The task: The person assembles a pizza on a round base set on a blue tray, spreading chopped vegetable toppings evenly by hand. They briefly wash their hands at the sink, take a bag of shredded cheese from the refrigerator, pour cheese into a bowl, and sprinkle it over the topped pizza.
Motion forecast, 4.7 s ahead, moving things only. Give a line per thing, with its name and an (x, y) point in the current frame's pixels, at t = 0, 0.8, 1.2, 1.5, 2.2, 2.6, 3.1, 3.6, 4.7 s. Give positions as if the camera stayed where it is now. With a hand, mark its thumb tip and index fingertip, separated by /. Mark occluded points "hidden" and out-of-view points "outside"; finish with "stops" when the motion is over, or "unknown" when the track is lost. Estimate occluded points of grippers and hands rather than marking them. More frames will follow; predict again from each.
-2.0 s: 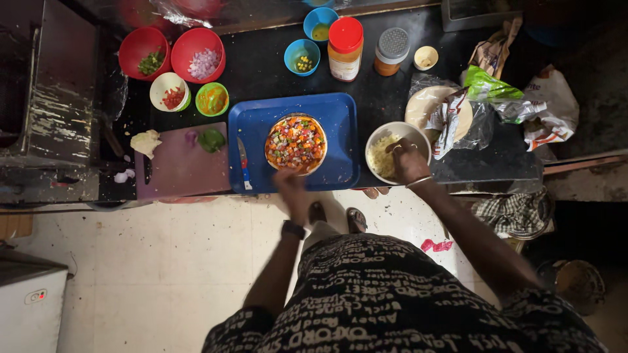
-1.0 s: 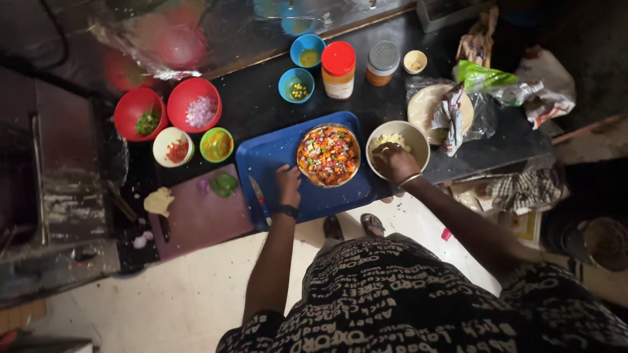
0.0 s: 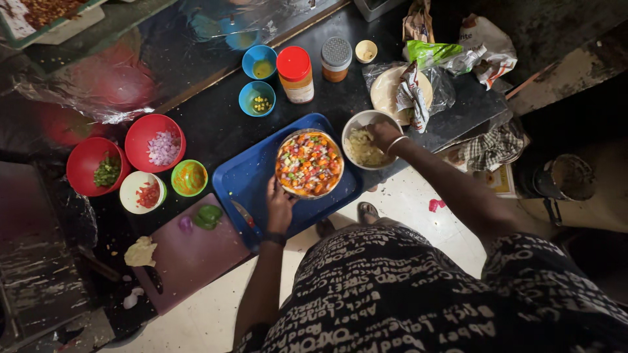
vegetable pizza on round metal plate: (309, 164) (336, 149) (342, 141) (326, 146) (299, 158) (299, 151) (300, 146) stops
left hand: (278, 178)/(278, 169) (299, 165)/(301, 155) (321, 172)/(311, 149) (306, 179)/(295, 154) (286, 197)/(268, 171) (286, 189)/(269, 164) (283, 182)/(269, 156) stops
right hand: (363, 139)/(359, 129) (368, 128)/(363, 131) (375, 128)/(368, 130) (376, 138)/(370, 132) (354, 134)/(352, 128) (351, 136)/(348, 132) (357, 155)/(346, 137) (359, 135)/(347, 128) (358, 137)/(351, 131)

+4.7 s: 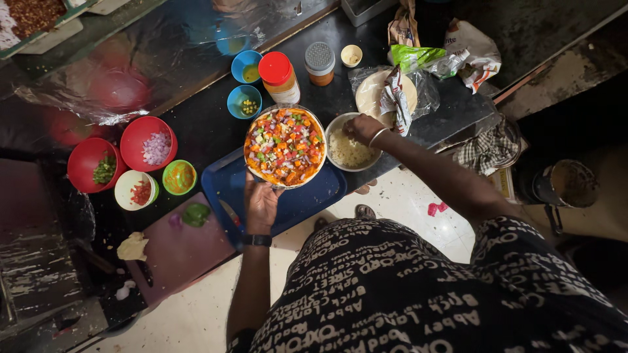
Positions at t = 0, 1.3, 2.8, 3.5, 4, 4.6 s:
vegetable pizza on round metal plate: (285, 146) (288, 145) (298, 142) (313, 151) (326, 147) (339, 149)
small metal spoon: hidden hidden hidden (354, 136) (351, 119) hidden
left hand: (268, 182)/(256, 157) (270, 181)/(259, 155) (280, 180)/(267, 153) (292, 180)/(283, 157) (304, 174)/(297, 149) (314, 176)/(306, 148)
right hand: (347, 139)/(341, 133) (344, 147)/(338, 135) (345, 147)/(338, 135) (358, 139)/(353, 131) (355, 123)/(350, 118) (339, 118)/(331, 116)

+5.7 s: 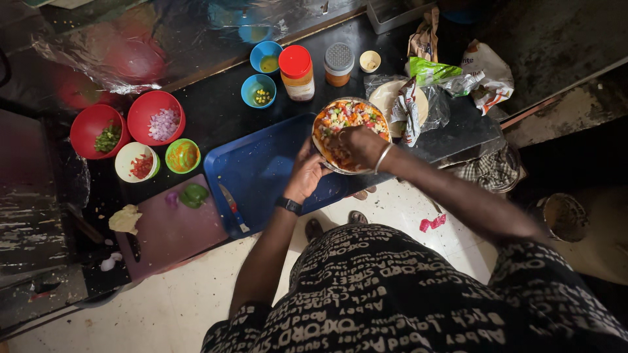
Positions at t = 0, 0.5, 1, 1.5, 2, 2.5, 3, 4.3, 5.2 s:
vegetable pizza on round metal plate: (351, 135) (349, 123) (291, 124) (315, 137) (326, 133) (336, 136) (335, 131) (349, 123) (315, 162)
small metal spoon: hidden (343, 130) (354, 131) (363, 132) (371, 133) (344, 113) (358, 114) (335, 131) (361, 135)
left hand: (322, 156)/(320, 131) (320, 145)/(317, 120) (274, 156)/(262, 132) (293, 166)/(285, 142) (303, 158)/(298, 135) (310, 158)/(307, 134) (308, 154)/(305, 131) (324, 143)/(319, 120) (287, 187)/(286, 160)
right hand: (347, 155)/(334, 143) (354, 142)/(341, 133) (356, 138)/(352, 125) (355, 147)/(361, 134) (371, 127)/(368, 131) (343, 124)/(341, 115) (362, 120)/(359, 114) (340, 136)/(333, 129) (354, 161)/(343, 139)

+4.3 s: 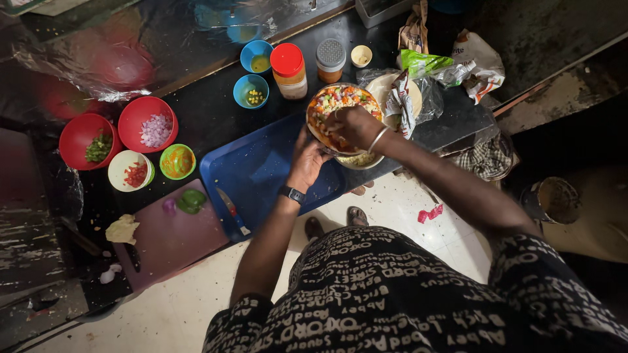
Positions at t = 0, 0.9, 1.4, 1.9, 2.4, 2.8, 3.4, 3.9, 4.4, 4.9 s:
vegetable pizza on round metal plate: (344, 119) (313, 160) (323, 154) (338, 143) (344, 145) (349, 147) (352, 147) (355, 147) (354, 146) (348, 140)
small metal spoon: (331, 127) (356, 131) (369, 132) (346, 137) (327, 123) (325, 120) (327, 116) (338, 108) (354, 106) (371, 107)
left hand: (320, 140)/(314, 118) (286, 187)/(283, 160) (296, 175)/(294, 150) (310, 164)/(308, 137) (315, 164)/(314, 138) (320, 165)/(316, 139) (322, 165)/(319, 139) (324, 166)/(322, 139) (322, 167)/(321, 138) (315, 164)/(313, 136)
right hand: (336, 133)/(328, 126) (351, 157)/(339, 135) (363, 139)/(359, 132) (347, 143)/(342, 137) (335, 131)/(330, 127) (329, 119)/(326, 119) (330, 123)/(322, 122) (343, 112)/(336, 111) (355, 106)/(351, 105) (370, 106)/(363, 102)

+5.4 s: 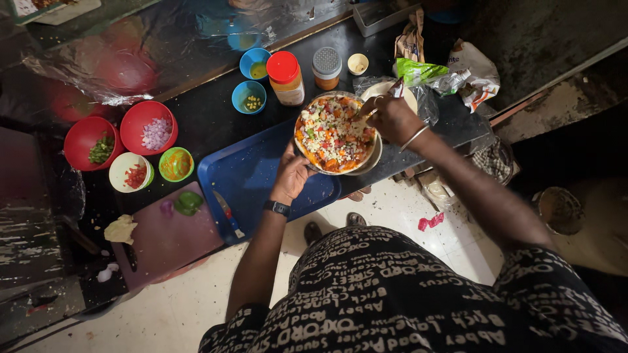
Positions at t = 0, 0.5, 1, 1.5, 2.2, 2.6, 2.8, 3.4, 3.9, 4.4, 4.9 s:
small metal spoon: (365, 117) (318, 116) (319, 112) (315, 123) (309, 130) (307, 124) (311, 124) (325, 120) (304, 111) (324, 129) (333, 128)
left hand: (307, 159)/(304, 133) (313, 161)/(308, 133) (312, 162)/(307, 134) (314, 161)/(310, 132) (311, 162)/(306, 134) (306, 160)/(301, 131) (303, 156)/(298, 129) (303, 157)/(300, 130) (303, 160)/(298, 132) (297, 157)/(291, 127) (297, 154)/(293, 126)
right hand: (369, 121)/(361, 116) (329, 125)/(312, 116) (321, 116)/(317, 110) (314, 133)/(309, 128) (311, 129)/(303, 128) (311, 126)/(302, 123) (315, 140)/(304, 131) (319, 125)/(310, 118) (302, 112)/(296, 104) (319, 134)/(317, 124) (335, 134)/(327, 133)

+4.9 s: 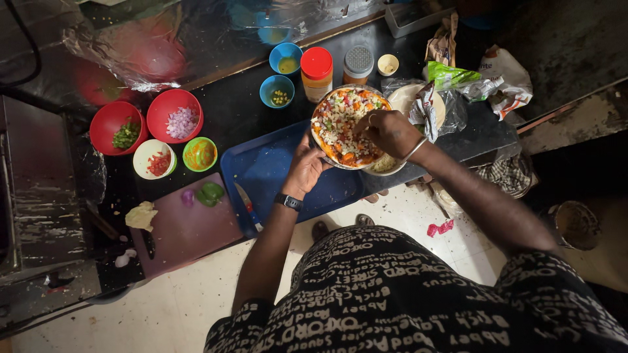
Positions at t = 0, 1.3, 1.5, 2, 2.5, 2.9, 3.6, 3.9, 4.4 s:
vegetable pizza on round metal plate: (352, 126) (317, 135) (324, 133) (351, 127) (356, 125) (350, 127) (351, 141) (354, 148) (311, 160)
small metal spoon: (363, 127) (379, 141) (380, 143) (365, 132) (376, 133) (386, 123) (357, 102) (348, 108) hidden
left hand: (322, 151)/(319, 123) (293, 166)/(285, 140) (302, 163)/(294, 138) (327, 152)/(321, 127) (330, 150)/(327, 126) (324, 154)/(320, 129) (321, 166)/(317, 137) (322, 170)/(320, 140) (284, 188)/(280, 159)
right hand: (365, 133)/(356, 132) (364, 155)/(354, 143) (374, 141)/(370, 134) (371, 134)/(366, 130) (377, 141)/(369, 137) (390, 128)/(385, 119) (365, 100)/(357, 95) (353, 114)/(344, 108) (381, 135)/(368, 129)

